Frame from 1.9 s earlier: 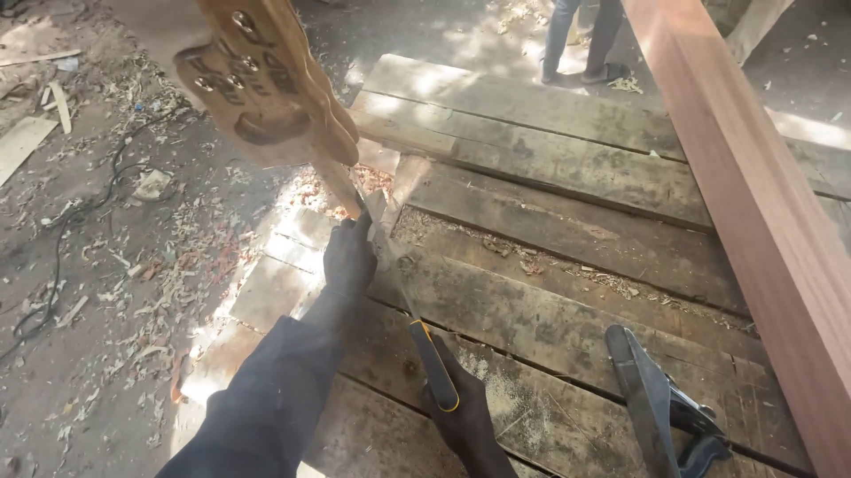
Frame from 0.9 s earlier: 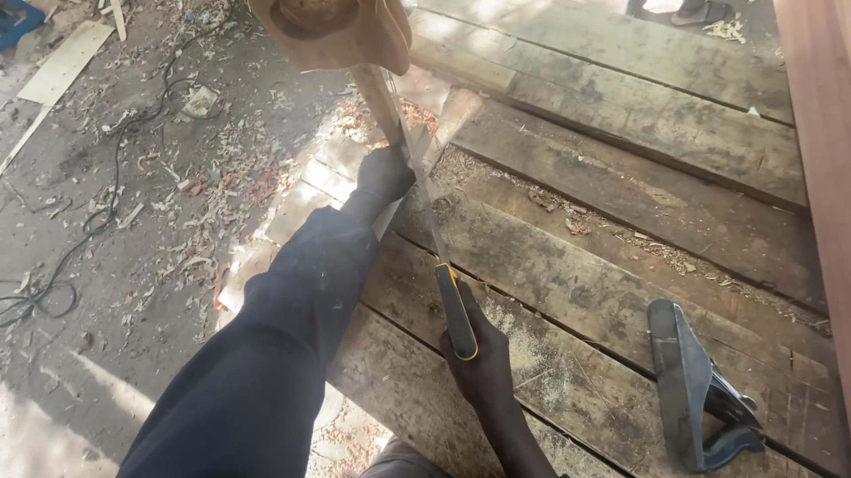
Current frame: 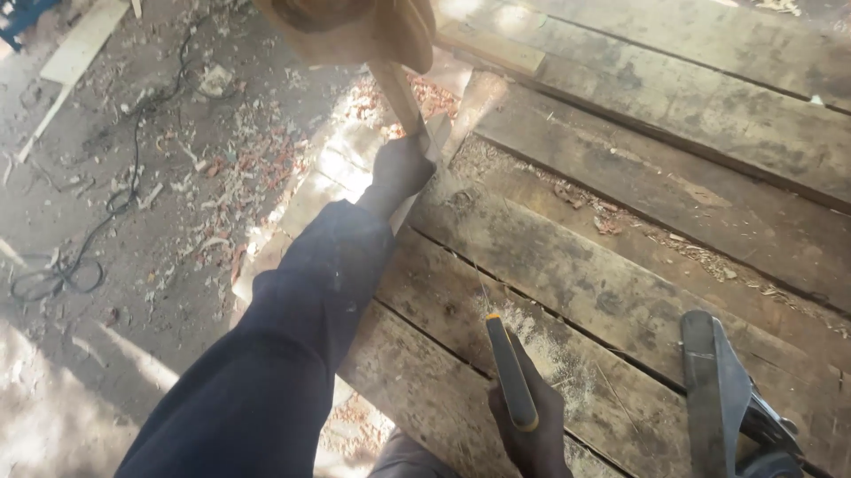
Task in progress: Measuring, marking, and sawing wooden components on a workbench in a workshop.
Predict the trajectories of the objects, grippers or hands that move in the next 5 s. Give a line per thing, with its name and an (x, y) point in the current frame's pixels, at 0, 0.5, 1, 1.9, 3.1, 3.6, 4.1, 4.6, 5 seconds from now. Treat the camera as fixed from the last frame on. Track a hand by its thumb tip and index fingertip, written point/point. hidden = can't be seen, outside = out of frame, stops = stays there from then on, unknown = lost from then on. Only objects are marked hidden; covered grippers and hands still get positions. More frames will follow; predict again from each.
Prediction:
hand saw with yellow and grey handle: (485, 295) (478, 288) (451, 197) (459, 219) (437, 157) (449, 182) (476, 241) (489, 299) (490, 307)
long pale wooden moulding strip: (403, 212) (402, 218) (405, 210) (401, 224) (404, 213) (402, 208) (408, 221) (398, 228) (398, 233)
left hand: (420, 164)/(420, 162) (419, 164)/(423, 150) (430, 163)/(423, 142) (433, 167)/(425, 155) (427, 161)/(425, 152) (422, 162)/(429, 151) (422, 161)/(425, 152) (426, 166)/(429, 144) (435, 164)/(423, 139)
right hand: (498, 380)/(510, 327) (492, 377)/(503, 324) (462, 279)/(472, 246) (468, 293)/(482, 248) (433, 234)/(454, 189) (462, 261)/(465, 222) (480, 304)/(483, 257) (492, 355)/(505, 308) (487, 372)/(507, 326)

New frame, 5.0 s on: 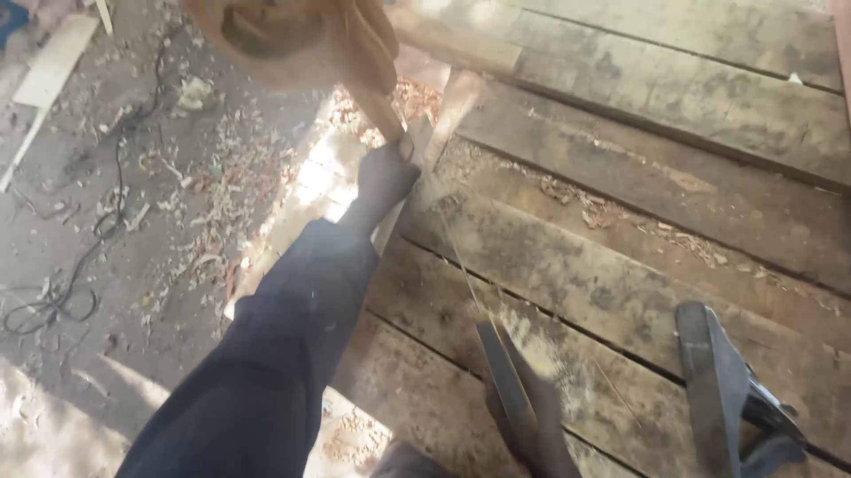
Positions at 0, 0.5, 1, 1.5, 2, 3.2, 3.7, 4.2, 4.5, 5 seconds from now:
hand saw with yellow and grey handle: (479, 305) (453, 253) (444, 214) (407, 143) (409, 136) (437, 188) (425, 169) (419, 148) (482, 301) (479, 297)
long pale wooden moulding strip: (384, 235) (380, 226) (390, 216) (384, 223) (377, 239) (370, 261) (363, 267) (367, 269) (374, 248) (374, 254)
left hand: (417, 163)/(402, 138) (415, 160)/(406, 146) (404, 162)/(403, 151) (410, 157)/(406, 161) (405, 159)/(401, 152) (414, 164)/(400, 146) (413, 167)/(400, 152) (403, 156)/(398, 148) (413, 165)/(404, 157) (411, 161)/(402, 155)
right hand: (479, 371)/(497, 323) (466, 308)/(475, 259) (455, 298)/(467, 245) (427, 226)/(436, 180) (419, 212)/(433, 164) (450, 270)/(460, 223) (443, 251)/(455, 204) (432, 223)/(440, 175) (498, 385)/(505, 325) (489, 375)/(499, 315)

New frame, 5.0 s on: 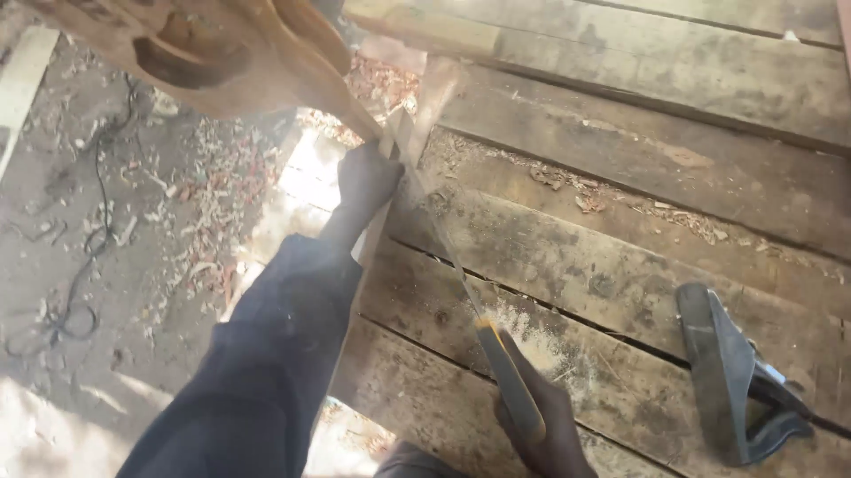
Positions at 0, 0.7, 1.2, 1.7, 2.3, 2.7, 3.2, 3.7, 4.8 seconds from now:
hand saw with yellow and grey handle: (473, 303) (465, 280) (479, 298) (476, 310) (475, 295) (422, 192) (397, 153) (397, 145) (407, 158)
long pale wooden moulding strip: (364, 263) (372, 255) (374, 241) (373, 243) (368, 250) (357, 264) (361, 268) (368, 261) (365, 268)
right hand: (490, 382)/(496, 319) (479, 339)/(486, 284) (498, 367)/(505, 332) (493, 377)/(499, 328) (498, 377)/(501, 319) (437, 264)/(442, 214) (417, 234)/(424, 186) (405, 209)/(419, 167) (425, 236)/(431, 193)

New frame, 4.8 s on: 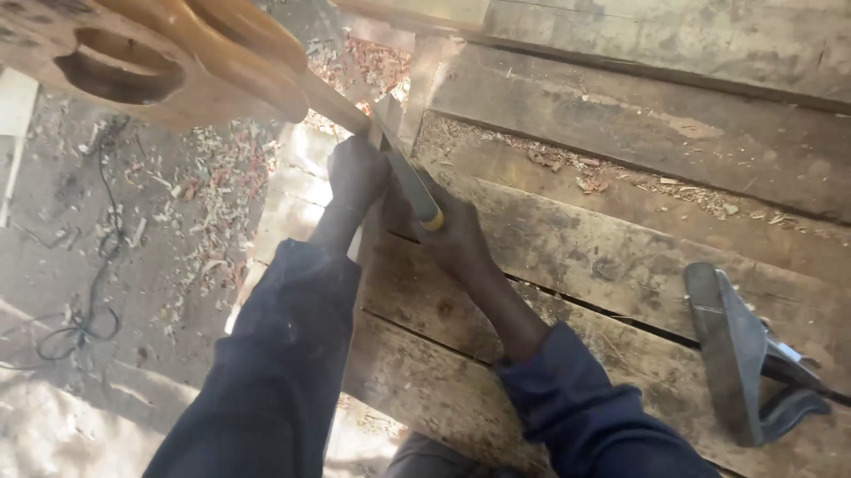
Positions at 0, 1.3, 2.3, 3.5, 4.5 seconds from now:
hand saw with yellow and grey handle: (392, 154) (392, 156) (462, 238) (557, 325) (557, 325)
long pale wooden moulding strip: (362, 266) (364, 261) (425, 420) outside outside
left hand: (381, 159)/(378, 165) (379, 146)/(375, 130) (524, 332)/(492, 281) outside outside
right hand: (418, 231)/(422, 187) (421, 219)/(424, 173) (451, 390)/(451, 370) outside outside

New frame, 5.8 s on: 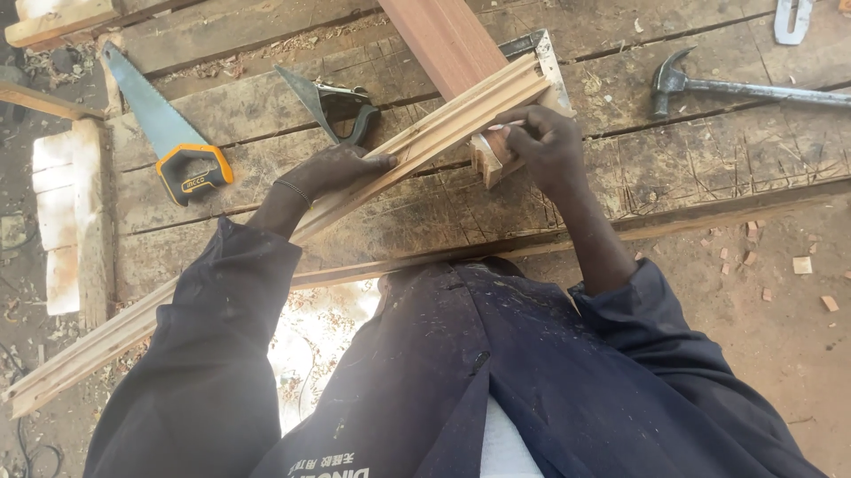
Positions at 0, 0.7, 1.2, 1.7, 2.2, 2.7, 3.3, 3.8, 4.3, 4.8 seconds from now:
long pale wooden moulding strip: (306, 226) (309, 227) (317, 222) (330, 202) (389, 168) (386, 172) (397, 163) stops
short white pencil: (503, 126) (500, 125) (562, 43) (563, 63) (564, 59) (562, 60) (635, 51) (494, 121) stops
left hand: (392, 153)/(365, 174) (395, 151)/(366, 174) (399, 157)/(367, 153) (428, 124)/(415, 146) (494, 100)/(464, 111) (489, 99)/(477, 105) (491, 98)/(473, 104) (492, 98)/(473, 103) (489, 96)/(480, 108) (491, 97)/(480, 108)
right hand: (512, 129)/(503, 118) (502, 127)/(490, 120) (554, 70)/(546, 61) (540, 72)/(541, 70) (539, 72)/(540, 70) (539, 69)/(540, 67) (625, 61)/(623, 35) (501, 120)/(491, 122) (491, 119)/(485, 121) (492, 119)/(485, 121)

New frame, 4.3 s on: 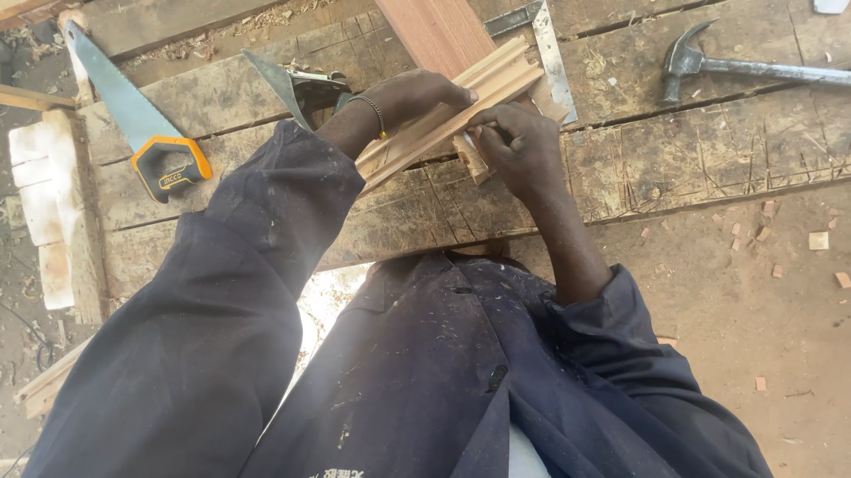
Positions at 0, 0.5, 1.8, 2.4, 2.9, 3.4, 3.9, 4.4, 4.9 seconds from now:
long pale wooden moulding strip: (372, 167) (372, 168) (313, 272) (255, 236) (218, 260) (207, 274) (207, 278) (173, 310) (161, 318)
short white pencil: (476, 129) (477, 129) (559, 187) (505, 233) hidden hidden hidden hidden hidden
metal try square: (547, 42) (547, 42) (547, 42) (547, 42) (547, 42) (547, 42) (387, 190) (239, 327) (257, 347)
left hand: (475, 98)/(469, 104) (477, 98)/(469, 104) (513, 223)/(513, 214) (489, 235)/(490, 219) (330, 292)/(344, 289) (272, 311)/(285, 312) (267, 319)/(293, 314) (249, 342)/(264, 333) (211, 363)/(253, 349)
right hand: (478, 122)/(471, 125) (478, 123)/(471, 125) (527, 242)/(548, 201) (494, 271)/(488, 237) (472, 174)/(457, 164) outside (433, 27)/(427, 14) (237, 333)/(230, 336) (244, 348)/(250, 325)

